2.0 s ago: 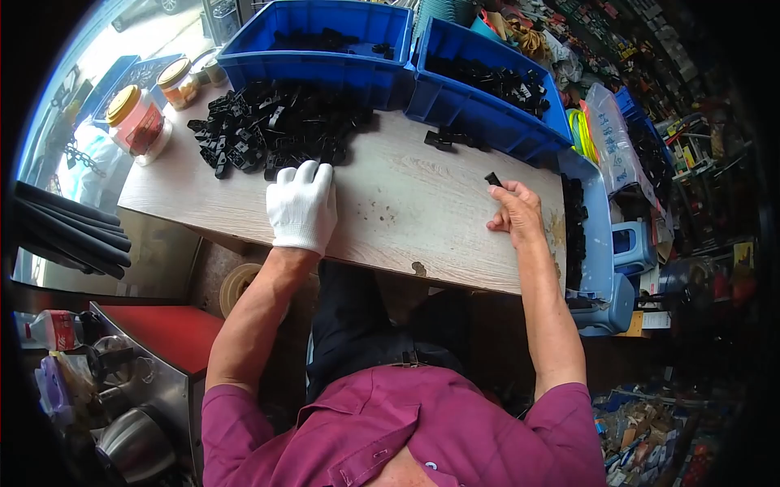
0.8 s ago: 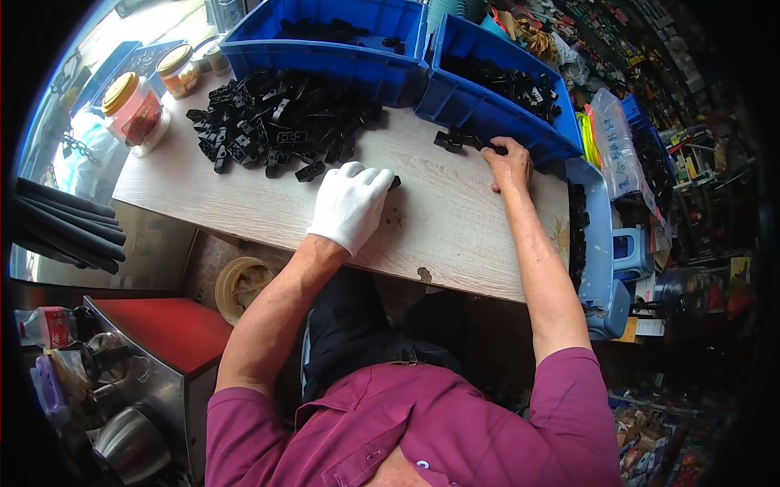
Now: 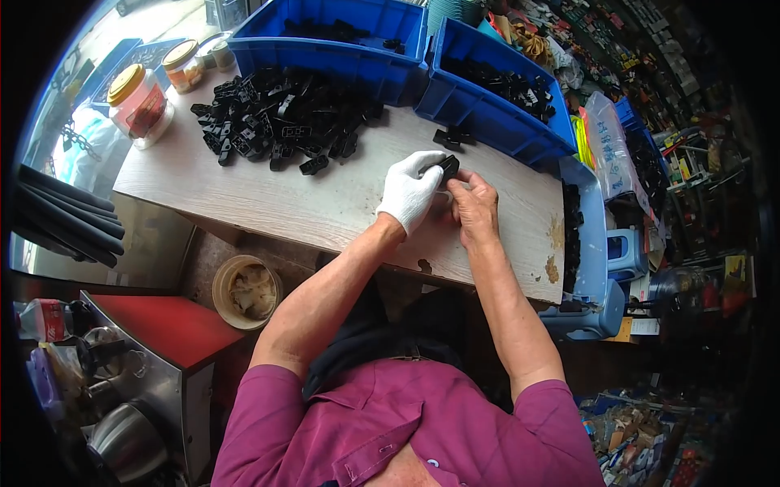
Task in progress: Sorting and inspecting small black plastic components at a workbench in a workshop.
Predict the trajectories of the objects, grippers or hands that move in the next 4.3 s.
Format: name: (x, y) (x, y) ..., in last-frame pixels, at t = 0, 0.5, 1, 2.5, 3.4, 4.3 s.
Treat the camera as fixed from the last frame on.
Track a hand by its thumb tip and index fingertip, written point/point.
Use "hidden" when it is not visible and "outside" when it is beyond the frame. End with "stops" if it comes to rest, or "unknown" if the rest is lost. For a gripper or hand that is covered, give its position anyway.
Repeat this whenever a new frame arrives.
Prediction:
black plastic clip housing: (452, 178) (439, 185) (424, 180) hidden hidden hidden
black plastic clip plate: (448, 164) (434, 171) (421, 178) hidden hidden hidden
black plastic clip housing: (447, 141) (447, 141) (447, 141) (444, 138) (423, 178) (432, 184)
black plastic clip plate: (313, 164) (313, 164) (313, 164) hidden (411, 166) (428, 184)
left hand: (439, 170)/(443, 155) (416, 196)/(427, 182) (382, 178)/(384, 161) (370, 197)/(373, 187) (403, 169)/(409, 159) (405, 186)/(423, 169)
right hand: (446, 178)/(444, 170) (432, 195)/(430, 183) (423, 194)/(430, 186) (442, 147)/(455, 136) (424, 190)/(427, 180) (428, 193)/(428, 183)

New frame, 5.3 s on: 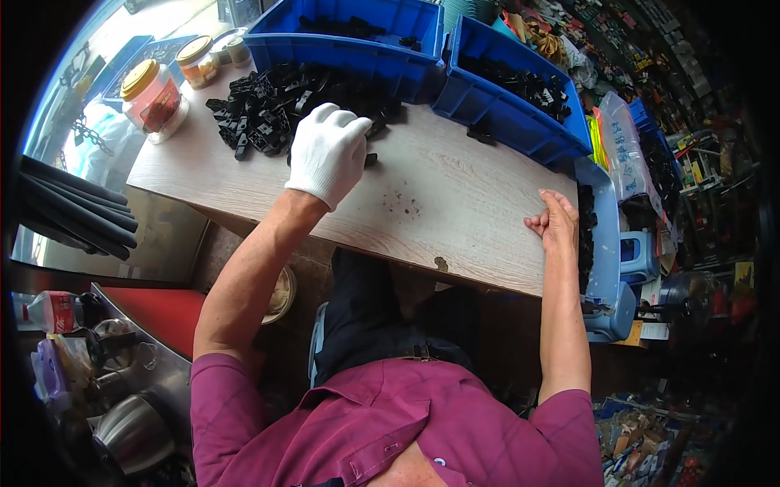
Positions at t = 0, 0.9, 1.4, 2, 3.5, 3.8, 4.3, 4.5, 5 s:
black plastic clip housing: (481, 135) (483, 136) (466, 164) (449, 187) hidden hidden hidden hidden hidden
black plastic clip plate: (369, 159) (400, 163) (406, 159) (441, 175) hidden hidden hidden hidden hidden
left hand: (358, 136)/(367, 125) (403, 181)/(405, 176) (392, 161)/(392, 161) (424, 176)/(435, 167) (426, 186)/(431, 172) (425, 182)/(427, 170) (428, 175)/(427, 168) stops
right hand: (543, 190)/(543, 192) (477, 144)/(489, 134) (467, 173)/(477, 174) (452, 198)/(456, 192) (592, 246)/(588, 249) (566, 237)/(563, 238) (568, 231)/(566, 234) stops

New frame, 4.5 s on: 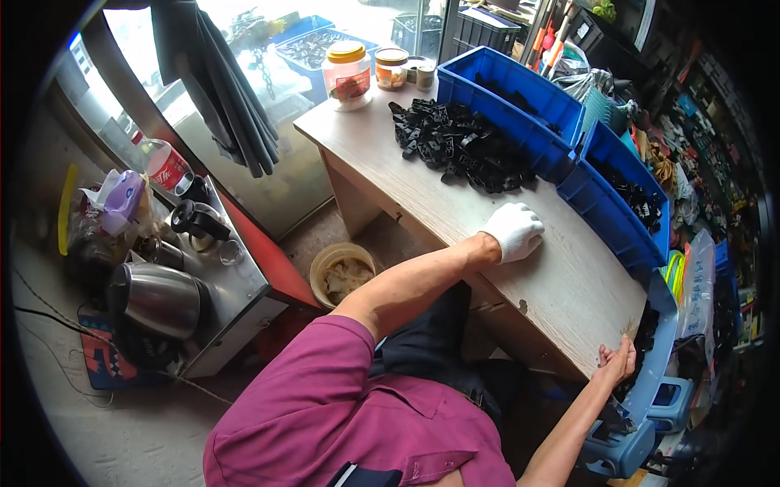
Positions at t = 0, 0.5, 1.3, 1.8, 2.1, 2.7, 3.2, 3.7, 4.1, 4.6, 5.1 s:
left hand: (537, 238)/(536, 233) (533, 237)/(533, 231) (352, 374)/(347, 367) (343, 389)/(338, 387) (337, 386)/(333, 385) (361, 314)/(363, 311) (476, 266)/(491, 253) (596, 206)/(600, 185) (587, 214)/(588, 204) (589, 201)/(588, 191) (597, 205)/(587, 192)
right hand: (627, 335)/(625, 339) (623, 335)/(620, 338) (610, 299)/(606, 304) (599, 283)/(597, 288) (597, 283)/(596, 286) (602, 283)/(599, 287) (652, 280)/(642, 285) (662, 260)/(653, 264) (651, 276)/(646, 275) (651, 270)/(646, 271) (647, 268)/(643, 268)

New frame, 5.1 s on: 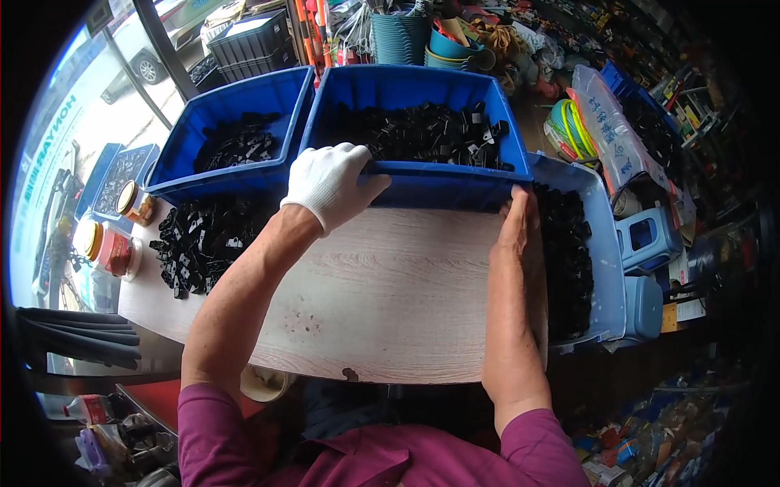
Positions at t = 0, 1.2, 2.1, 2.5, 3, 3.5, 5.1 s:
handful of black plastic clips: hidden hidden hidden (476, 146) (456, 106) (442, 174) (403, 238)
left hand: (381, 179)/(359, 173) (464, 165)/(472, 137) (462, 165)/(472, 146) (463, 151)/(475, 142) (460, 119)/(462, 98) (438, 209)/(457, 187) (365, 258)/(372, 230)
right hand: (517, 184)/(516, 180) (529, 193)/(520, 196) (534, 194)/(524, 196) (532, 194)/(525, 197) (520, 191)/(516, 188) (518, 191)/(515, 189) (520, 187)/(520, 181)

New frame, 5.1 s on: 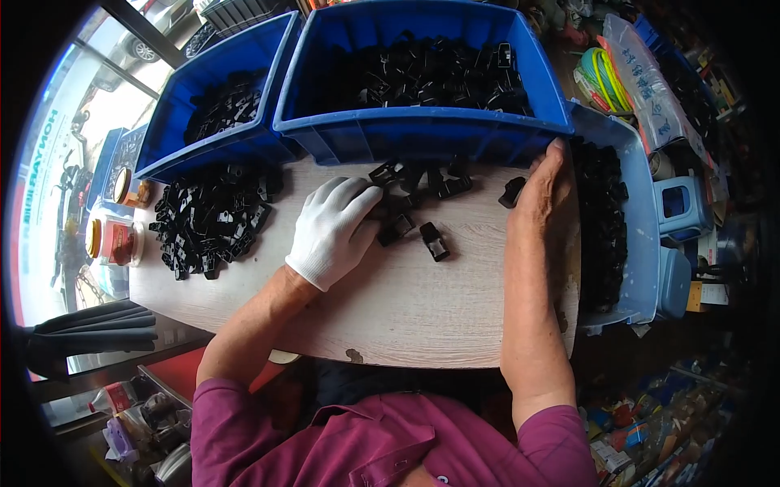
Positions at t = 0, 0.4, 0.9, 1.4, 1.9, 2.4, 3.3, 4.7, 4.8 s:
handful of black plastic clips: hidden hidden hidden (438, 96) (434, 92) (426, 69) (451, 178) (417, 189) (417, 189)
left hand: (370, 223)/(376, 191) (363, 143)/(374, 108) (430, 120)/(437, 75) (423, 110)/(445, 82) (417, 108)/(445, 82) (419, 81)/(430, 60) (441, 210)/(472, 191) (457, 117)/(478, 99) (461, 119)/(477, 101)

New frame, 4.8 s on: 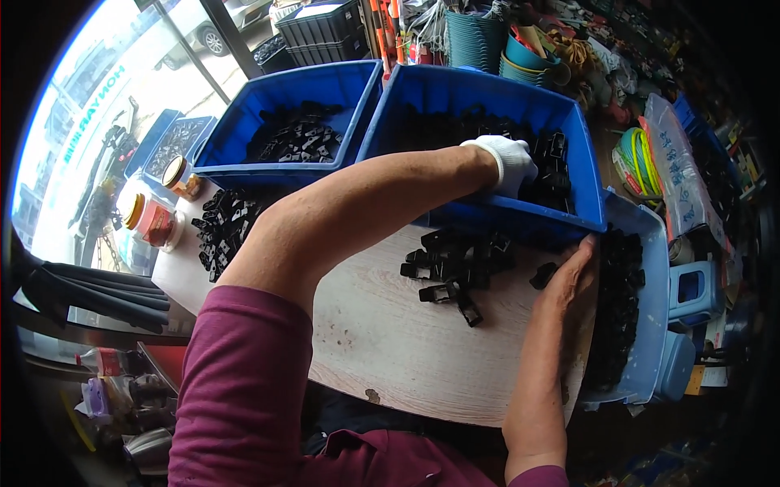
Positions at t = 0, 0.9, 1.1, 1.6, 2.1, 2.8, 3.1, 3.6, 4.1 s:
handful of black plastic clips: (528, 183) (490, 151) (476, 196) (453, 257) stops
left hand: (508, 198)/(524, 182) (496, 165)/(510, 134) (471, 243)/(497, 220) (451, 269)/(462, 228) (426, 240)/(441, 226) (541, 207)/(567, 180) (532, 209)/(547, 182) (529, 211)/(550, 189) (537, 189)/(554, 173)

